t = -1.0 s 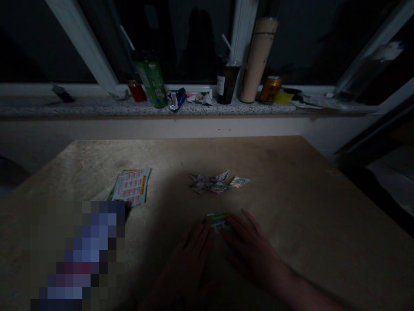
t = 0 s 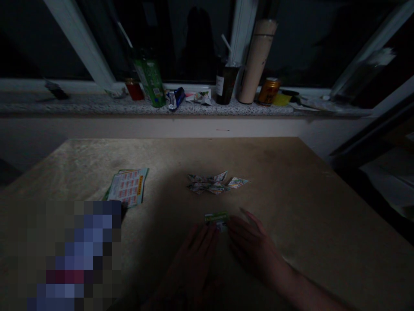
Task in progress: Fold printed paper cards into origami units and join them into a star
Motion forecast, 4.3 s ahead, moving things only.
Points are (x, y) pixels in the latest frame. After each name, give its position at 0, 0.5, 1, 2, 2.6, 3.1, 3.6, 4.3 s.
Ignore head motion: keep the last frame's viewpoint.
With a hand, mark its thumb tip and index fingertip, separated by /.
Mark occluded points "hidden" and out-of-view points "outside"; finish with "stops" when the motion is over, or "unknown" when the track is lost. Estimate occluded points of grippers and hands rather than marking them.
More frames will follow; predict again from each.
left hand: (222, 280)/(220, 234) (215, 266)/(221, 233) (207, 242)/(208, 215) (210, 261)/(227, 242) (208, 254)/(220, 239) (206, 253)/(215, 223) (214, 275)/(221, 231) (215, 277)/(220, 229)
right hand: (233, 241)/(223, 234) (225, 228)/(216, 210) (222, 234)/(210, 215) (223, 238)/(213, 229) (226, 241)/(216, 237) (230, 240)/(223, 239) (231, 245)/(225, 240) (222, 228)/(222, 220)

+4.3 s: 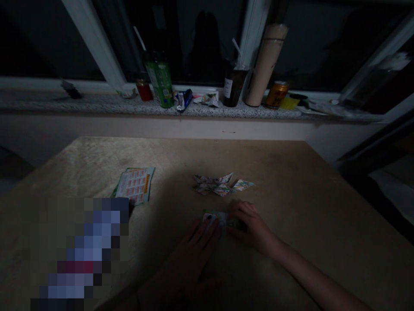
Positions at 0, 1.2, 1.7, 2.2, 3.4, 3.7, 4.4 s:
left hand: (219, 279)/(226, 231) (222, 284)/(227, 234) (221, 283)/(225, 232) (217, 277)/(225, 233) (219, 289)/(224, 239) stops
right hand: (227, 229)/(228, 221) (223, 216)/(224, 216) stops

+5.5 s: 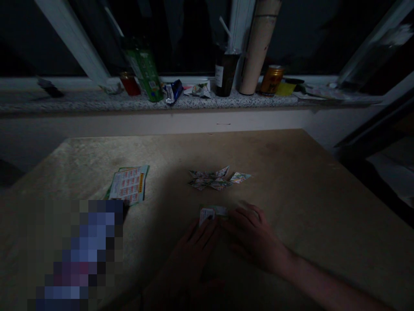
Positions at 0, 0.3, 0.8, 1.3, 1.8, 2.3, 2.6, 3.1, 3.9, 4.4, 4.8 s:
right hand: (228, 244)/(221, 221) (231, 244)/(221, 223) (230, 244)/(221, 226) (231, 239)/(225, 225) (235, 232)/(226, 222) (236, 229)/(229, 219) (237, 227)/(230, 217) (236, 226)/(231, 218) (232, 232)/(224, 222) (231, 233)/(222, 220) (230, 236)/(219, 218)

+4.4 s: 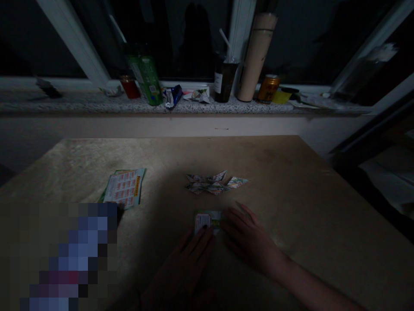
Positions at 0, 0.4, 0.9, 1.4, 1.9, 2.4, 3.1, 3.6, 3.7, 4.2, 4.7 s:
green and white folded paper card: (210, 221) (209, 221) (210, 219) (209, 219) (209, 221) (212, 226) (213, 222) (217, 221) (218, 221) (218, 223) (215, 221)
left hand: (211, 286)/(217, 239) (211, 277)/(218, 237) (207, 248)/(212, 219) (201, 234)/(210, 223) (207, 238)/(214, 229) (200, 229)/(205, 215) (203, 234)/(214, 218) (210, 243)/(218, 217) (211, 249)/(221, 220) (217, 260)/(223, 221) (214, 260)/(220, 220)
right hand: (228, 239)/(219, 226) (227, 242)/(216, 223) (225, 250)/(216, 237) (224, 244)/(214, 227) (224, 233)/(215, 231) (230, 231)/(223, 228) (227, 218)/(225, 220) (224, 221)/(221, 216) (224, 221)/(221, 215) (224, 222)/(220, 216) (225, 232)/(215, 221)

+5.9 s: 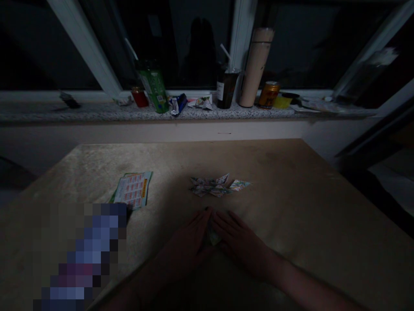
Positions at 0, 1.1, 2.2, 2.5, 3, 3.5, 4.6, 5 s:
left hand: (212, 247)/(213, 213) (208, 241)/(215, 214) (207, 228)/(215, 212) (207, 229)/(217, 214) (204, 229)/(216, 215) (206, 230)/(217, 214) (213, 261)/(216, 225) (213, 264)/(216, 225)
right hand: (219, 244)/(208, 223) (217, 238)/(210, 213) (219, 240)/(211, 220) (219, 243)/(211, 224) (219, 247)/(211, 225) (219, 253)/(212, 221) (221, 254)/(215, 221) (224, 252)/(217, 227)

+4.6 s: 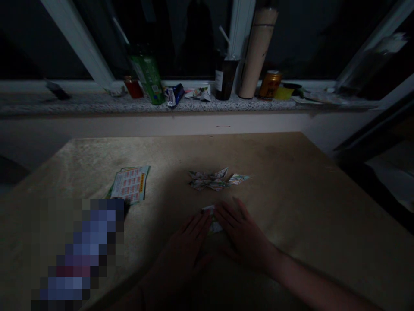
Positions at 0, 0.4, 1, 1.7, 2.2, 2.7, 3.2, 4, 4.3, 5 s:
left hand: (212, 253)/(215, 218) (212, 256)/(214, 219) (213, 263)/(214, 219) (213, 263)/(214, 220) (213, 262)/(215, 220) (205, 232)/(210, 210) (201, 227)/(214, 213) (209, 239)/(219, 237) (207, 239)/(218, 239) (200, 227)/(212, 222)
right hand: (219, 246)/(213, 214) (222, 244)/(216, 220) (222, 243)/(218, 233) (220, 230)/(214, 207) (220, 229)/(213, 207) (220, 231)/(212, 218) (218, 235)/(210, 224) (222, 235)/(210, 223) (225, 236)/(212, 230) (229, 233)/(216, 225)

